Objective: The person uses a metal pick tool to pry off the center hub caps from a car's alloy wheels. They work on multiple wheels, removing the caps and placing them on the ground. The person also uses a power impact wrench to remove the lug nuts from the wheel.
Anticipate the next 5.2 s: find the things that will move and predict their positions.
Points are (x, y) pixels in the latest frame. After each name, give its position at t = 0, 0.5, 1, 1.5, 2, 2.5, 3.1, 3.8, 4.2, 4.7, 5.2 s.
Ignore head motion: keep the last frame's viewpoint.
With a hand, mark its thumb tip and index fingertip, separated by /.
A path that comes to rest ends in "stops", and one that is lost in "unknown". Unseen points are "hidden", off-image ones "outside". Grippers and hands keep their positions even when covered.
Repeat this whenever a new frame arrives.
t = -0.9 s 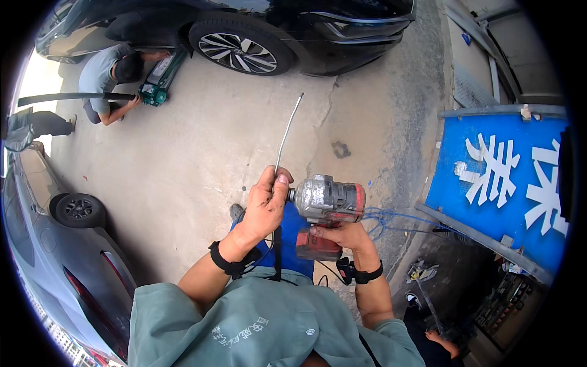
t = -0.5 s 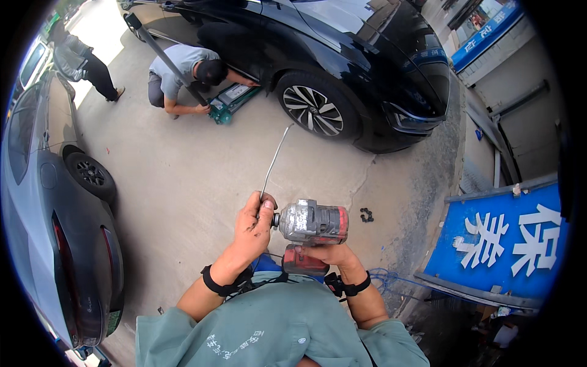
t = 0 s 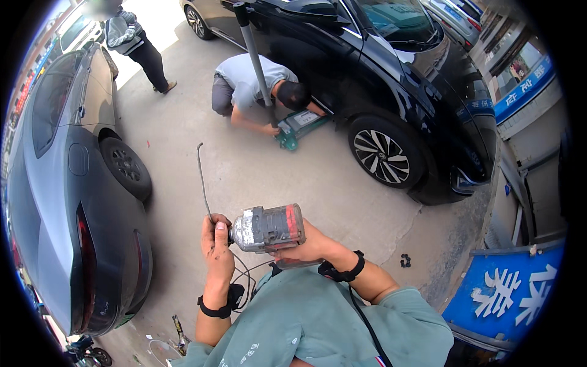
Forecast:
red and grey cordless impact wrench: (269, 233) (137, 129) (130, 61) (144, 28) (158, 15) (157, 15) (159, 20) (193, 54) (192, 54) (186, 37) (186, 37)
thin metal hook pick: (203, 183) (110, 133) (126, 59) (113, 55) (137, 30) (138, 26) (153, 26) (184, 46) (194, 48) (195, 42) (188, 47)
dark metal lug socket: (228, 235) (126, 154) (126, 73) (117, 61) (131, 36) hidden hidden (178, 48) hidden hidden hidden
left hand: (219, 222)/(225, 226) (123, 146)/(128, 150) (123, 68)/(127, 72) (113, 58)/(118, 60) (135, 32)/(136, 36) (138, 27)/(137, 31) (149, 28)/(149, 29) (180, 46)/(180, 49) (190, 49)/(190, 51) (193, 42)/(191, 45) (186, 47)/(185, 48)
right hand: (273, 254)/(266, 239) (160, 165)/(155, 155) (140, 91)/(142, 86) (146, 49)/(147, 47) (158, 32)/(160, 28) (158, 27)/(161, 25) (159, 29)/(162, 28) (194, 61)/(196, 60) (192, 61)/(196, 60) (191, 41)/(190, 45) (199, 30)/(197, 32)

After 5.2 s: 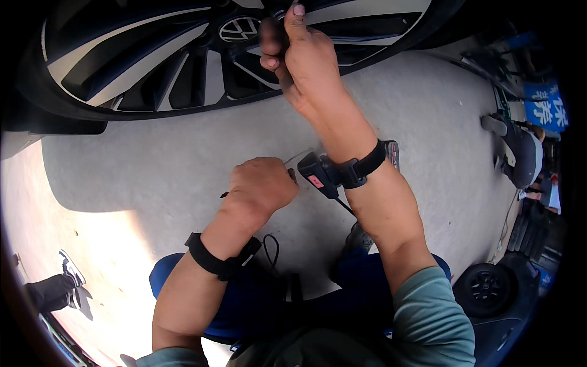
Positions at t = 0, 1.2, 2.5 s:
red and grey cordless impact wrench: (389, 156) (389, 156) (346, 162)
thin metal hook pick: (290, 161) (272, 162) (257, 166)
left hand: (288, 177)/(270, 184) (262, 185)/(260, 188) (227, 173)/(224, 173)
right hand: (296, 6)/(267, 33) (274, 8)/(270, 33) (343, 172)/(341, 152)

